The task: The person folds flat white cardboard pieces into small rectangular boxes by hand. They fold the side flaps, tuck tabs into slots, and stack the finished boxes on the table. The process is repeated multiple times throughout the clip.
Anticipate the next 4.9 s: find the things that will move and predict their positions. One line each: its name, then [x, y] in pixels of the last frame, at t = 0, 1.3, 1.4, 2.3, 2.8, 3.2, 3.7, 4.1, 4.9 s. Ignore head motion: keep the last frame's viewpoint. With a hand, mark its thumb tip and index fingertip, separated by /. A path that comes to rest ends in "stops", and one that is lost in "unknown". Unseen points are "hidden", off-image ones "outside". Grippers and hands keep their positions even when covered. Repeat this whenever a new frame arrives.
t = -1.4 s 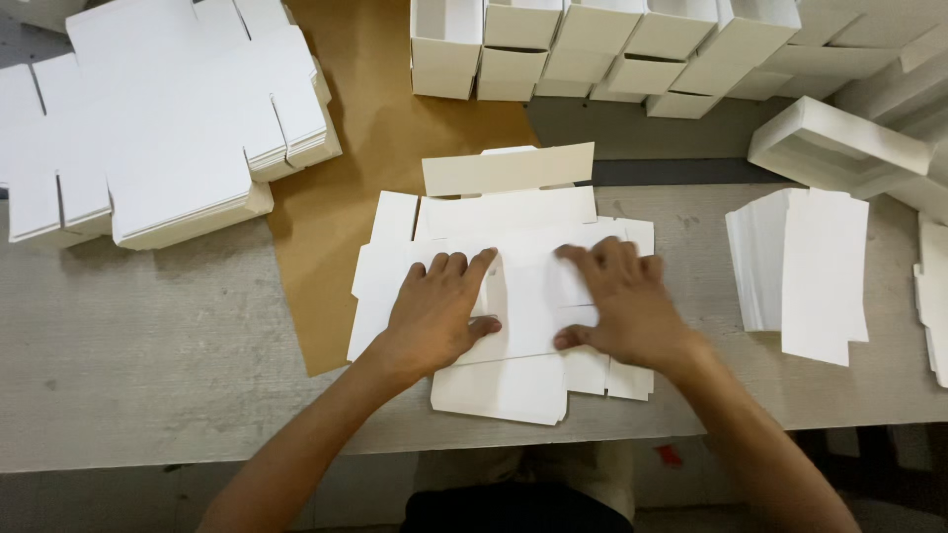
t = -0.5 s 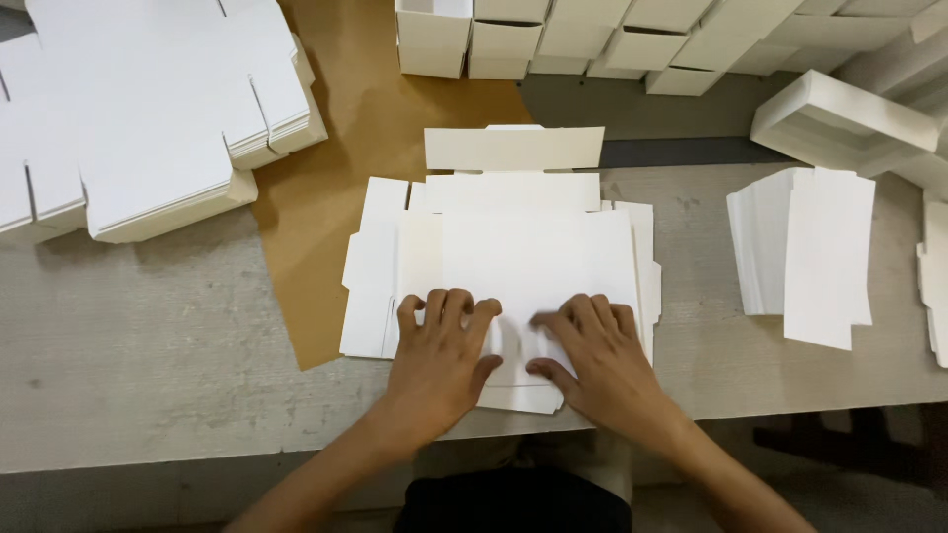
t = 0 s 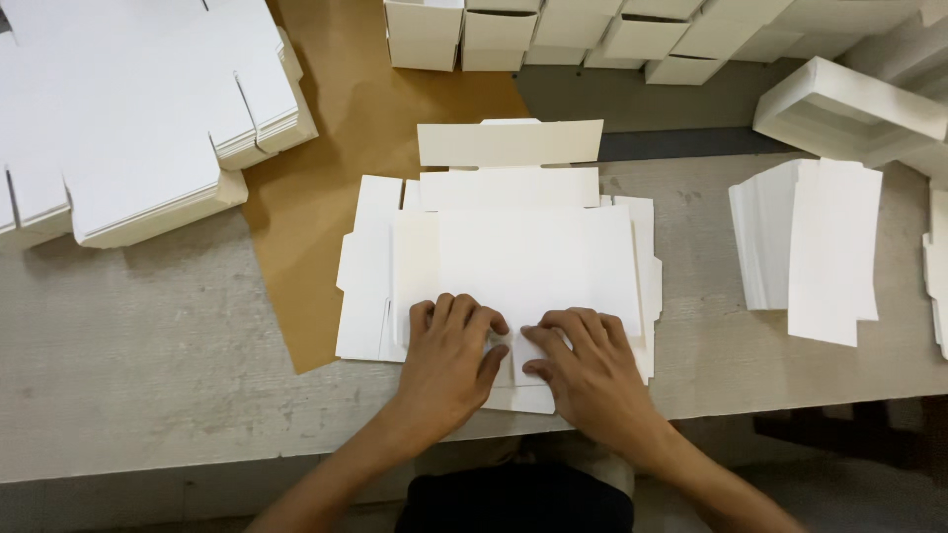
white cardboard box blank: [514, 262] [514, 267] [514, 267] [493, 257] [519, 262] [511, 304] [503, 318] stops
left hand: [503, 347]/[500, 331] [497, 386]/[468, 317] [438, 330]/[404, 286] [465, 337]/[472, 306] [466, 349]/[487, 338] [393, 337]/[430, 354] [425, 303]/[441, 328] [433, 343]/[436, 342] [461, 347]/[436, 346]
right hand: [532, 359]/[530, 331] [641, 337]/[659, 284] [640, 324]/[648, 285] [504, 390]/[507, 338] [503, 361]/[503, 352] [648, 263]/[648, 246] [593, 333]/[532, 332] [604, 315]/[560, 323] [576, 414]/[576, 350]

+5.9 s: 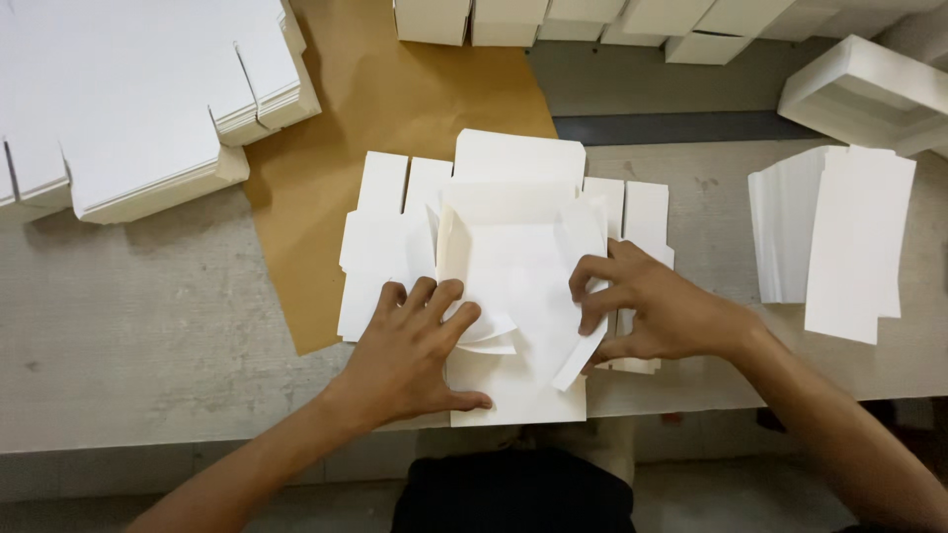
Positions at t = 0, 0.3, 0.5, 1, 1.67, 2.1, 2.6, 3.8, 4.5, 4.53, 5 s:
white cardboard box blank: [518, 299] [522, 301] [524, 298] [524, 293] [523, 293] [527, 271] [530, 259] [521, 238] [525, 244] stops
left hand: [488, 406]/[470, 322] [474, 356]/[460, 333] [475, 337]/[469, 330] [482, 327]/[497, 323] [464, 428]/[501, 323] [474, 358]/[504, 334] [462, 335]/[480, 328] [559, 311]/[556, 246] [538, 341]/[524, 265] [524, 347]/[512, 275] [481, 332]/[456, 312]
right hand: [586, 372]/[594, 338] [565, 329]/[586, 328] [565, 318]/[577, 321] [575, 322]/[553, 324] [588, 433]/[549, 334] [610, 448]/[543, 331] [585, 321]/[563, 319] [563, 321]/[565, 283] [561, 326]/[573, 297] [559, 325]/[576, 301] [562, 320]/[590, 313]

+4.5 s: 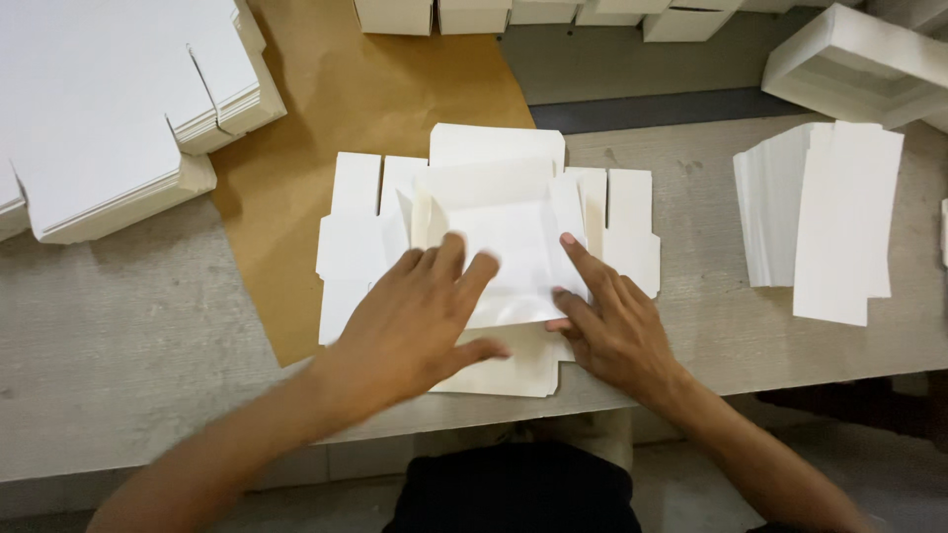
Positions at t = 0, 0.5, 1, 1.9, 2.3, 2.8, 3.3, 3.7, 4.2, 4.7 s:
white cardboard box blank: [501, 241] [498, 246] [508, 268] [503, 245] [481, 237] [489, 231] [490, 232] [487, 235] [487, 234] [478, 197]
left hand: [505, 348]/[489, 275] [463, 334]/[436, 315] [459, 341]/[479, 330] [449, 291]/[461, 296] [476, 328]/[449, 313] [504, 358]/[493, 289] [509, 339]/[492, 314] [505, 343]/[481, 326] [504, 333]/[476, 330] [404, 246]/[411, 239]
right hand: [541, 323]/[558, 296] [544, 317]/[572, 308] [508, 372]/[519, 344] [505, 353]/[513, 325] [557, 281]/[558, 268] [518, 322]/[510, 311] [515, 317]/[520, 314] [511, 321]/[515, 324] [509, 324]/[511, 317] [513, 314]/[503, 273]

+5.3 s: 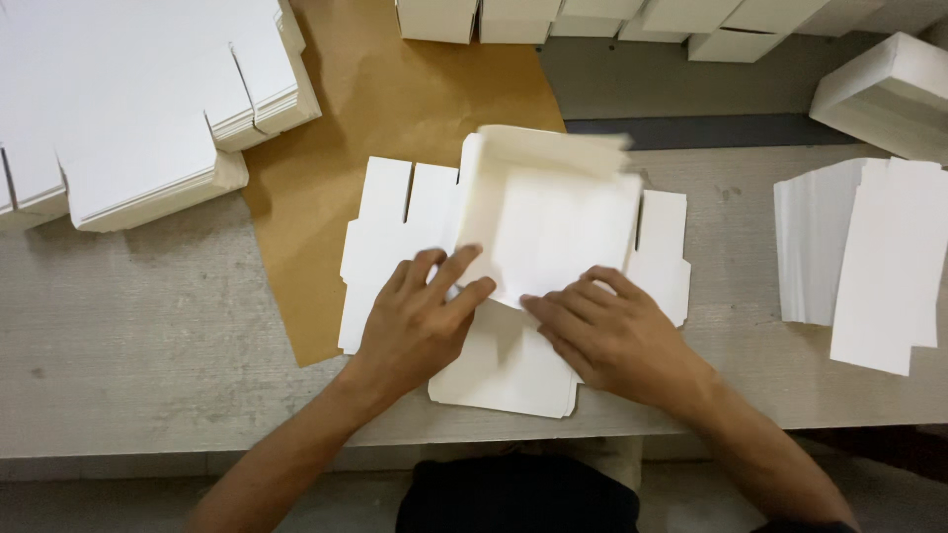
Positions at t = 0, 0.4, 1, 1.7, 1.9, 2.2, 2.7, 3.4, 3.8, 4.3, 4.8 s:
white cardboard box blank: [545, 230] [564, 248] [563, 265] [555, 279] [552, 292] [547, 293] [539, 297] [527, 302] stops
left hand: [473, 293]/[496, 280] [508, 336]/[507, 304] [500, 341]/[488, 315] [511, 309]/[484, 313] [503, 307]/[479, 315] [496, 316]/[467, 301] [488, 336]/[463, 307] [489, 302]/[505, 281] [487, 295]/[497, 289] [478, 309]/[504, 293] [489, 413]/[513, 292]
right hand: [541, 328]/[524, 308] [536, 342]/[515, 325] [526, 393]/[532, 351] [547, 342]/[542, 283] [544, 337]/[526, 300] [644, 290]/[598, 247] [576, 313]/[595, 280] [586, 295]/[549, 283] [576, 283]/[540, 280] [575, 287]/[551, 292] [591, 392]/[549, 290]

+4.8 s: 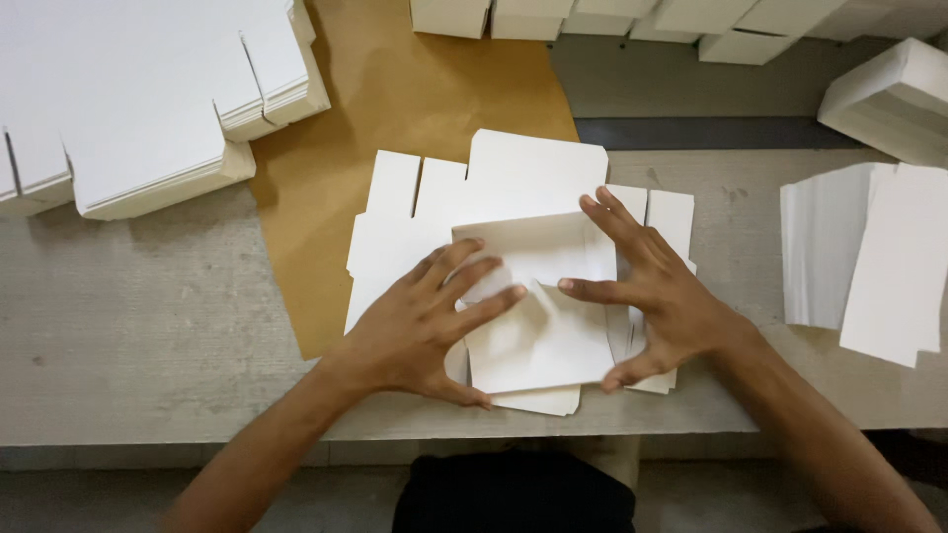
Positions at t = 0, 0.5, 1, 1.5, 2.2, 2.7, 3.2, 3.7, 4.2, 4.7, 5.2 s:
white cardboard box blank: [536, 296] [535, 265] [533, 261] [541, 261] [547, 260] [542, 254] [538, 253] [537, 255] [533, 254] [533, 256] [524, 252]
left hand: [495, 410]/[523, 290] [489, 305]/[513, 279] [479, 316]/[496, 285] [474, 320]/[490, 290] [470, 296]/[491, 280] [477, 328]/[488, 251] [478, 297]/[478, 251] [467, 296]/[470, 258] [475, 302]/[470, 280] [502, 304]/[470, 278] [492, 288]/[472, 280]
right hand: [598, 392]/[560, 289] [576, 316]/[566, 285] [579, 273]/[586, 255] [576, 298]/[588, 278] [589, 277]/[586, 258] [592, 264]/[617, 231] [569, 295]/[593, 265] [565, 305]/[595, 269] [582, 258]/[603, 228] [564, 308]/[594, 275] [545, 300]/[590, 294]

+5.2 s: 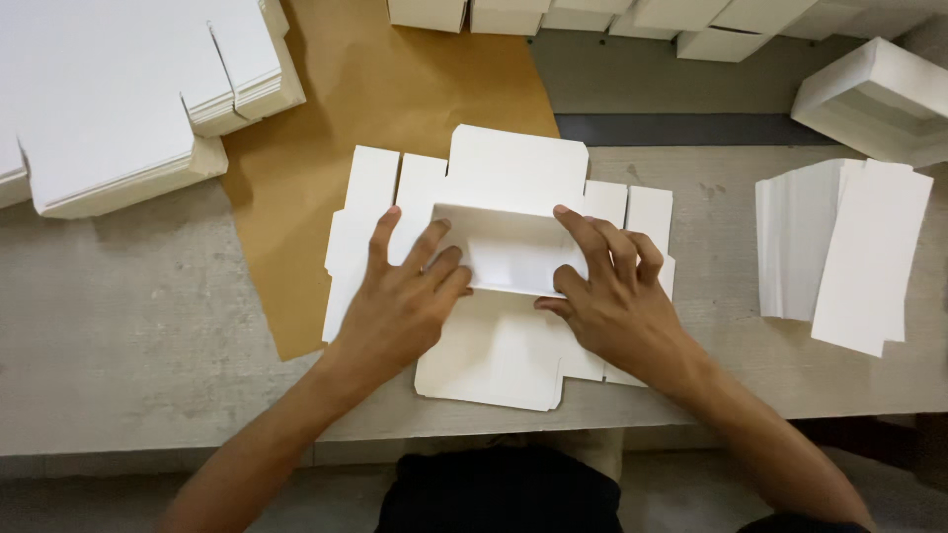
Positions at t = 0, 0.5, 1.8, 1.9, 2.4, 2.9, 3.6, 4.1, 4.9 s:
white cardboard box blank: [508, 250] [494, 261] [496, 268] [496, 268] [495, 265] [496, 264] [544, 266] [535, 270] [535, 267]
left hand: [476, 286]/[456, 279] [494, 304]/[485, 308] [491, 323]/[481, 305] [486, 319]/[478, 297] [491, 318]/[474, 293] [496, 310]/[468, 296] [517, 344]/[516, 308] [515, 341]/[492, 321] [475, 300]/[474, 291]
right hand: [529, 298]/[574, 291] [508, 349]/[527, 327] [502, 332]/[521, 323] [499, 329]/[522, 323] [509, 332]/[529, 325] [549, 312]/[512, 292] [526, 327]/[542, 328] [523, 326]/[533, 311] [534, 304]/[559, 297]

